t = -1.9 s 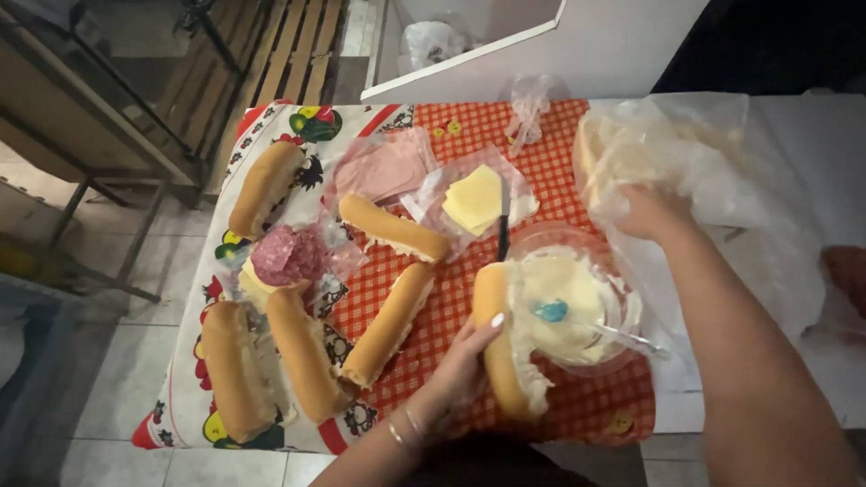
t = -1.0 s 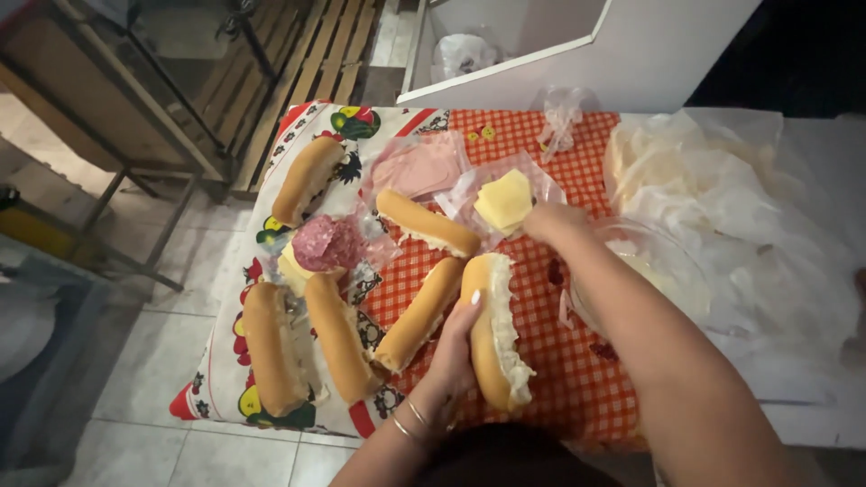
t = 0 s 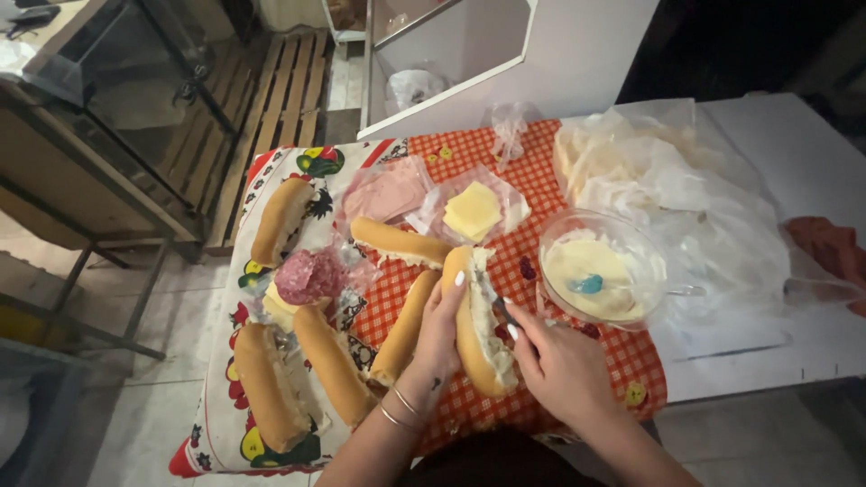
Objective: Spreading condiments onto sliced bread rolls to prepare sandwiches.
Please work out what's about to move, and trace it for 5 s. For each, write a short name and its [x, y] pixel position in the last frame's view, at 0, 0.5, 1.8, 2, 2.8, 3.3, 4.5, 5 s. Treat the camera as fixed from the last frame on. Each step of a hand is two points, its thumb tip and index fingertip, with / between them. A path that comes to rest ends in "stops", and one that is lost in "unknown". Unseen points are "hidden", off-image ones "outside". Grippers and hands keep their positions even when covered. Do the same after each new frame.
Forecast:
black-handled knife: [498, 306] [487, 290] [500, 330] [494, 325] [523, 343] [546, 338] [526, 369] [524, 374]
long bread roll: [478, 322] [475, 310] [467, 293] [466, 289] [494, 291] [527, 293] [508, 296] [510, 299]
left hand: [463, 275]/[469, 265] [465, 263]/[480, 262] [459, 244]/[464, 249] [458, 243]/[464, 247] [484, 245]/[493, 253] [516, 258]/[513, 260] [499, 351]/[507, 328] [501, 355]/[508, 331]
right hand: [520, 337]/[508, 305] [510, 337]/[500, 299] [524, 373]/[510, 335] [516, 363]/[503, 329] [546, 382]/[534, 348] [556, 370]/[552, 343] [539, 426]/[538, 390] [527, 420]/[530, 384]

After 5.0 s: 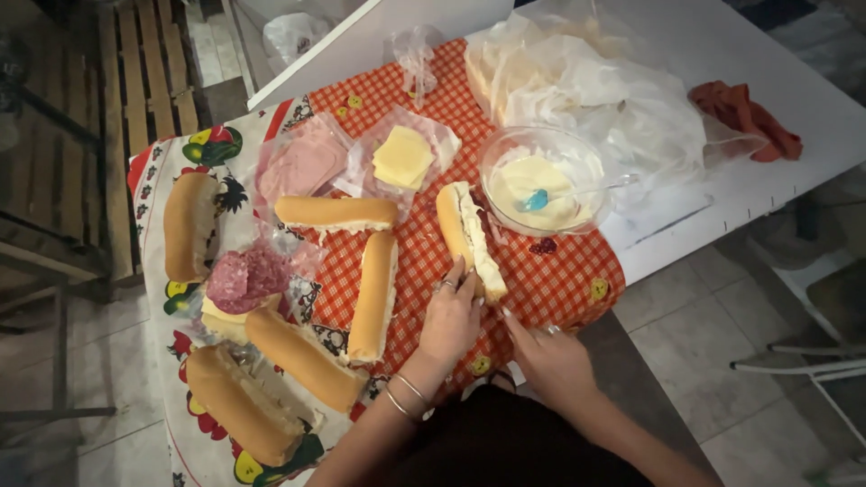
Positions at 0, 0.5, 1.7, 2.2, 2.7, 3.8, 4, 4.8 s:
black-handled knife: [501, 308] [494, 295] [467, 231] [466, 244] [490, 263] [448, 274] [447, 279] [416, 267]
long bread roll: [374, 298] [374, 298] [374, 298] [374, 298] [374, 298] [392, 304] [417, 298] [415, 298]
left hand: [474, 298]/[474, 273] [472, 299]/[469, 269] [456, 259]/[466, 243] [446, 273]/[456, 250] [449, 290]/[461, 262] [407, 301]/[366, 272] [431, 296]/[398, 278] [413, 280]/[380, 253]
right hand: [514, 350]/[509, 317] [513, 327]/[503, 303] [488, 260]/[483, 242] [483, 273]/[476, 253] [514, 297]/[505, 277] [476, 308]/[467, 279] [467, 304]/[459, 279] [444, 291]/[430, 275]

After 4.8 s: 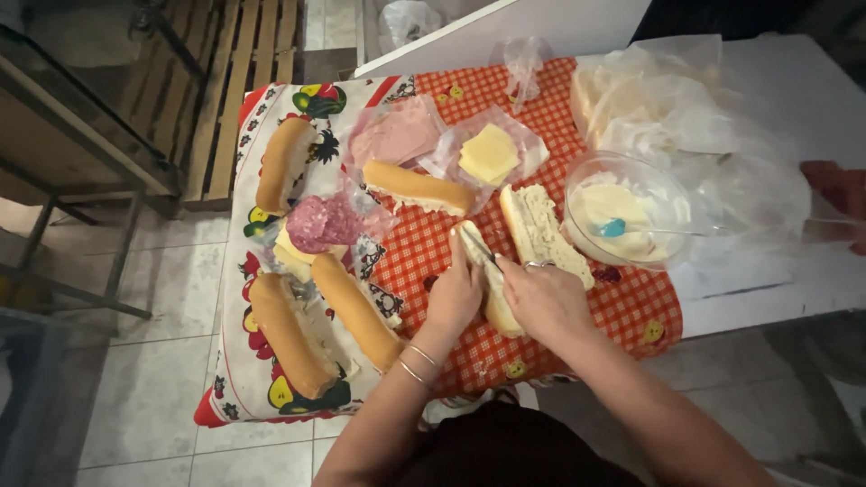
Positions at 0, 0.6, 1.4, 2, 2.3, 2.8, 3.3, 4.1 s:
black-handled knife: [489, 253] [468, 238] [478, 266] [508, 298] [503, 292] [520, 320] [534, 345] [527, 301]
right hand: [509, 283]/[499, 265] [481, 257]/[475, 247] [493, 287]/[490, 278] [525, 328]/[513, 313] [519, 315]/[507, 297] [544, 356]/[536, 329] [551, 381]/[543, 351] [553, 342]/[539, 317]

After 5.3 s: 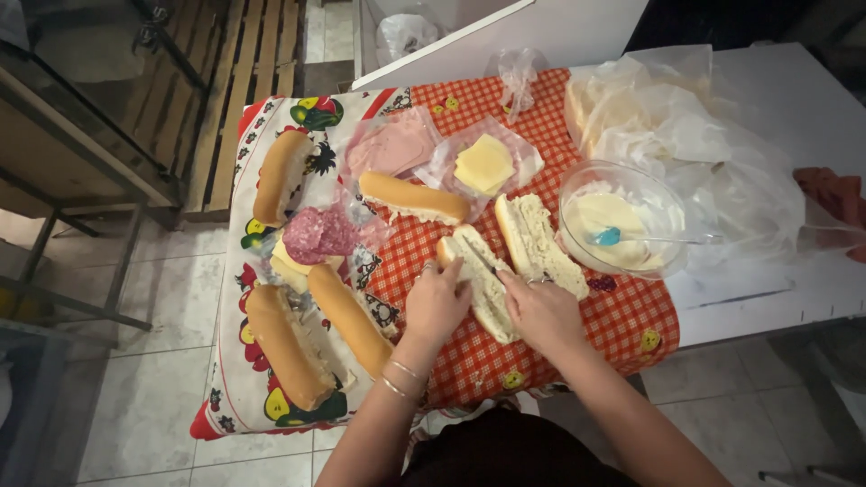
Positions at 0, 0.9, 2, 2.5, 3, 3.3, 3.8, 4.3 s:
black-handled knife: [492, 266] [497, 268] [441, 305] [403, 271] [395, 270] [391, 270] [412, 298] [407, 302]
long bread roll: [350, 319] [350, 319] [415, 298] [414, 308] [413, 306] stops
left hand: [471, 287]/[464, 260] [465, 307]/[462, 279] [419, 323]/[387, 288] [401, 297]/[393, 268] [397, 298]/[384, 266] [401, 298]/[387, 269] stops
right hand: [508, 293]/[498, 278] [523, 302]/[515, 277] [463, 329]/[451, 301] [421, 299]/[413, 282] [418, 297]/[408, 282] [406, 290]/[402, 280] [438, 338]/[433, 323] [419, 327]/[416, 315]

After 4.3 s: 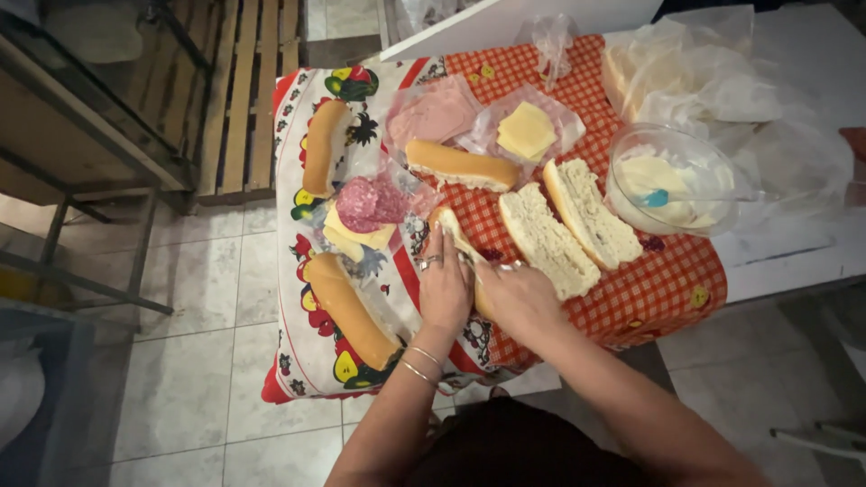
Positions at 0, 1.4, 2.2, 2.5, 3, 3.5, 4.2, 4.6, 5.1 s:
black-handled knife: [471, 260] [509, 302] [509, 315] [504, 308] [499, 291] [497, 275] [482, 251] [465, 235] [474, 247]
long bread roll: [465, 261] [473, 262] [473, 263] [472, 261] [474, 250] [482, 268] [478, 272] [476, 272] [463, 270]
left hand: [461, 261]/[449, 230] [461, 260]/[444, 229] [460, 261]/[446, 230] [459, 261]/[446, 230] [481, 278]/[449, 236] [466, 302]/[453, 258] [463, 259]/[451, 224] [465, 259]/[451, 226] [441, 268]/[421, 234]
right hand: [484, 283]/[479, 272] [539, 338]/[522, 315] [529, 349]/[515, 326] [516, 331]/[503, 310] [521, 319]/[508, 297] [527, 310]/[511, 285] [499, 272]/[488, 258] [474, 260]/[473, 252] [491, 277]/[480, 258]

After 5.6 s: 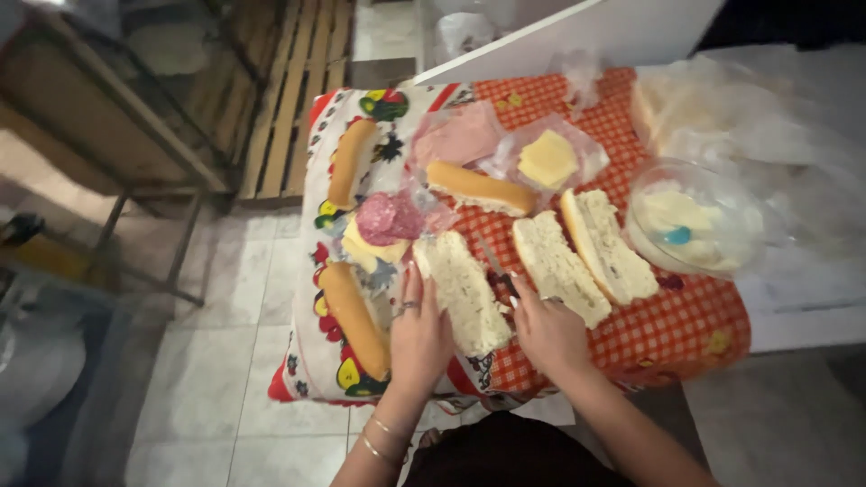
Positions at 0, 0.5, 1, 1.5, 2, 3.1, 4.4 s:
black-handled knife: [498, 268] [466, 295] [378, 285] [375, 288] [382, 299] [401, 320] [437, 344]
long bread roll: [356, 321] [381, 314] [385, 317] [388, 314] [387, 313] [390, 307] [394, 307]
left hand: [445, 313]/[431, 277] [380, 315]/[336, 291] [368, 304]/[347, 270] [373, 298]/[346, 269] [374, 298]/[348, 270] [377, 299]/[346, 274] [378, 293]/[342, 274]
right hand: [520, 309]/[515, 279] [478, 326]/[469, 305] [400, 306]/[392, 290] [394, 306]/[386, 291] [407, 324]/[398, 308] [425, 344]/[413, 329] [462, 372]/[447, 347]

